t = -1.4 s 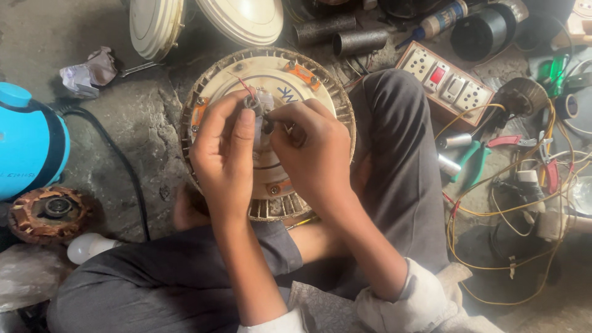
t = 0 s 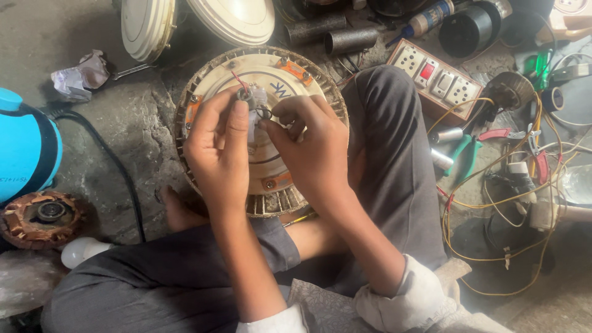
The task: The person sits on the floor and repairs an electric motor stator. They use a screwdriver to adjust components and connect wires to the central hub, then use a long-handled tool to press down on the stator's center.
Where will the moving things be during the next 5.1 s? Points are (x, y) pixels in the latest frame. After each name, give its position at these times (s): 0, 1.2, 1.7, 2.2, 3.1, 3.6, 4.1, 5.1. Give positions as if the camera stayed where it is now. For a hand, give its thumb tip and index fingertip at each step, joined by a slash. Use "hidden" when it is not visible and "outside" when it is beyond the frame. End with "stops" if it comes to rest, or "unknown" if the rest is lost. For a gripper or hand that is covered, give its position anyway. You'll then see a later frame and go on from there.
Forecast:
small metal clamp with white plastic piece: (258, 102) (260, 101) (261, 103) (262, 104) (261, 101) (265, 100) (259, 120) (260, 119)
left hand: (241, 106)/(239, 89) (244, 108)/(242, 90) (246, 107)/(244, 91) (248, 107)/(245, 92) (254, 113)/(246, 89) (247, 113)/(246, 86) (279, 133)/(243, 95) (276, 140)/(239, 99)
right hand: (266, 124)/(279, 110) (267, 121)/(272, 108) (267, 119)/(268, 108) (272, 117)/(277, 111) (272, 117)/(270, 106) (278, 151)/(263, 112) (275, 121)/(259, 86) (278, 117)/(269, 92)

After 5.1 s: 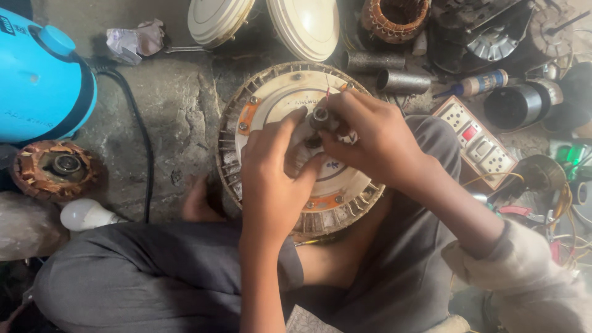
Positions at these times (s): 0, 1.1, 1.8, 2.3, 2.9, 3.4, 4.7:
small metal clamp with white plastic piece: (313, 135) (309, 140) (329, 98) hidden hidden hidden hidden
left hand: (323, 159)/(302, 112) (328, 155)/(297, 120) (345, 141)/(304, 93) (226, 136)/(209, 111) (306, 265)/(307, 247) (311, 249)/(310, 247) (328, 116)/(320, 74)
right hand: (329, 137)/(328, 111) (317, 113)/(314, 123) (378, 82)/(343, 50) (498, 194)/(495, 184) (447, 225)/(447, 219) (418, 228)/(418, 221) (485, 246)/(486, 240)

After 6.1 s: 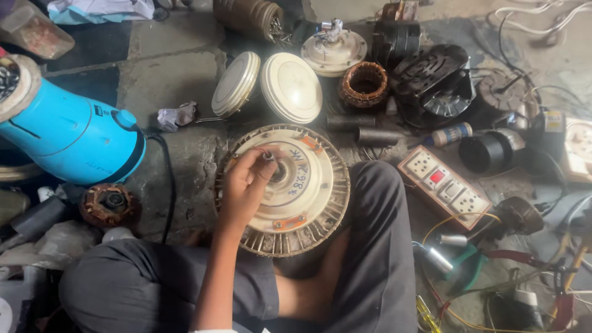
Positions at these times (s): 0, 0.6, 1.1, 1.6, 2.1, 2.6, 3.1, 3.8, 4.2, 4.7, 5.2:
cream round ceiling fan motor: (282, 185) (294, 165) (288, 184) (289, 182) (289, 186) (289, 184) (294, 182) (291, 187) stops
long yellow screwdriver with green handle: hidden (585, 92) (424, 77) (413, 84) (386, 91) (376, 126) (394, 116) (423, 99) (410, 130) (405, 88) (393, 85)
left hand: (274, 165)/(275, 150) (324, 190)/(310, 167) (341, 211)/(343, 174) (341, 208)/(343, 172) (328, 192)/(314, 176) (303, 173)/(261, 144) (302, 168)/(264, 148) (297, 173)/(263, 148) (298, 172)/(264, 143) (292, 165)/(285, 151) (367, 176)/(344, 165)

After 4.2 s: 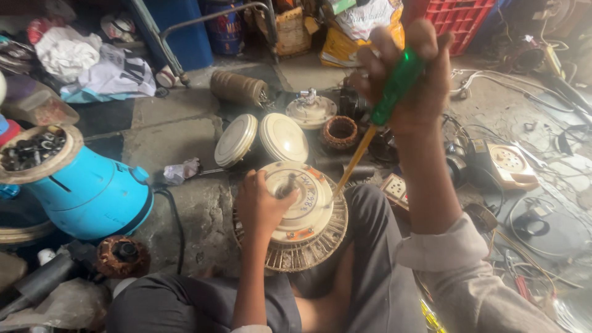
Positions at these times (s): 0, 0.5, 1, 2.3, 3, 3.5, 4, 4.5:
long yellow screwdriver with green handle: (373, 131) (365, 112) (357, 113) (319, 129) (194, 126) (170, 167) (178, 167) (193, 169)
left hand: (295, 193)/(264, 173) (293, 182)/(286, 173) (350, 185)/(331, 180) (341, 182)/(326, 175) (248, 168)/(244, 187) (216, 194)/(215, 212) (219, 193)/(217, 213) (229, 196)/(233, 213)
right hand: (417, 24)/(398, 26) (414, 32)/(409, 34) (374, 86)/(372, 65) (349, 191)/(350, 178) (332, 209)/(336, 196) (331, 205)/(335, 194) (356, 192)/(354, 184) (405, 231)/(407, 230)

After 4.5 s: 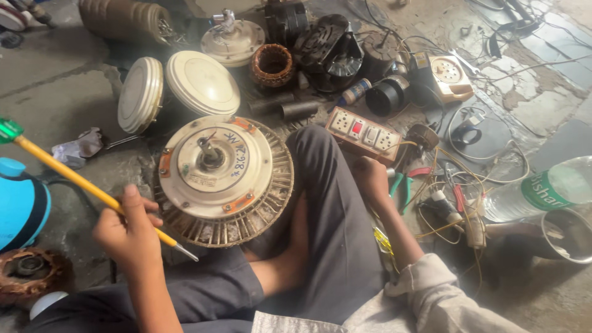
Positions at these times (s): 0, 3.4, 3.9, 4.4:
cream round ceiling fan motor: (220, 173) (205, 175) (199, 179) (204, 176)
left hand: (131, 189)/(147, 206) (221, 194)/(150, 179) (219, 194)/(154, 178) (218, 190)/(156, 182)

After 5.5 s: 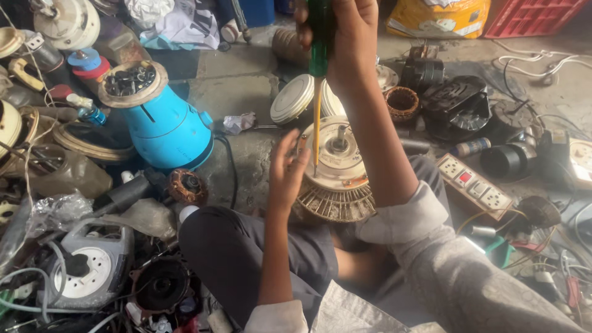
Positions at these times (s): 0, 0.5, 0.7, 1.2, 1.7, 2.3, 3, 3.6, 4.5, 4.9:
long yellow screwdriver with green handle: (318, 85) (317, 84) (300, 92) (315, 94) (230, 107) (196, 200) (213, 209) (219, 209) (221, 209) (229, 204)
left hand: (311, 154)/(302, 134) (323, 139)/(320, 133) (328, 140)/(309, 137) (331, 140)/(315, 141) (296, 122)/(284, 147) (238, 134)/(242, 154) (242, 134)/(243, 155) (245, 132)/(247, 154) (249, 132)/(247, 154) (256, 136)/(259, 145)
right hand: outside (340, 8)/outside (298, 63)/(294, 24) (350, 78)/(340, 64) (323, 169)/(324, 157) (313, 179)/(320, 170) (319, 173)/(319, 166) (319, 177)/(308, 163) (321, 171)/(311, 165) (370, 151)/(365, 141)

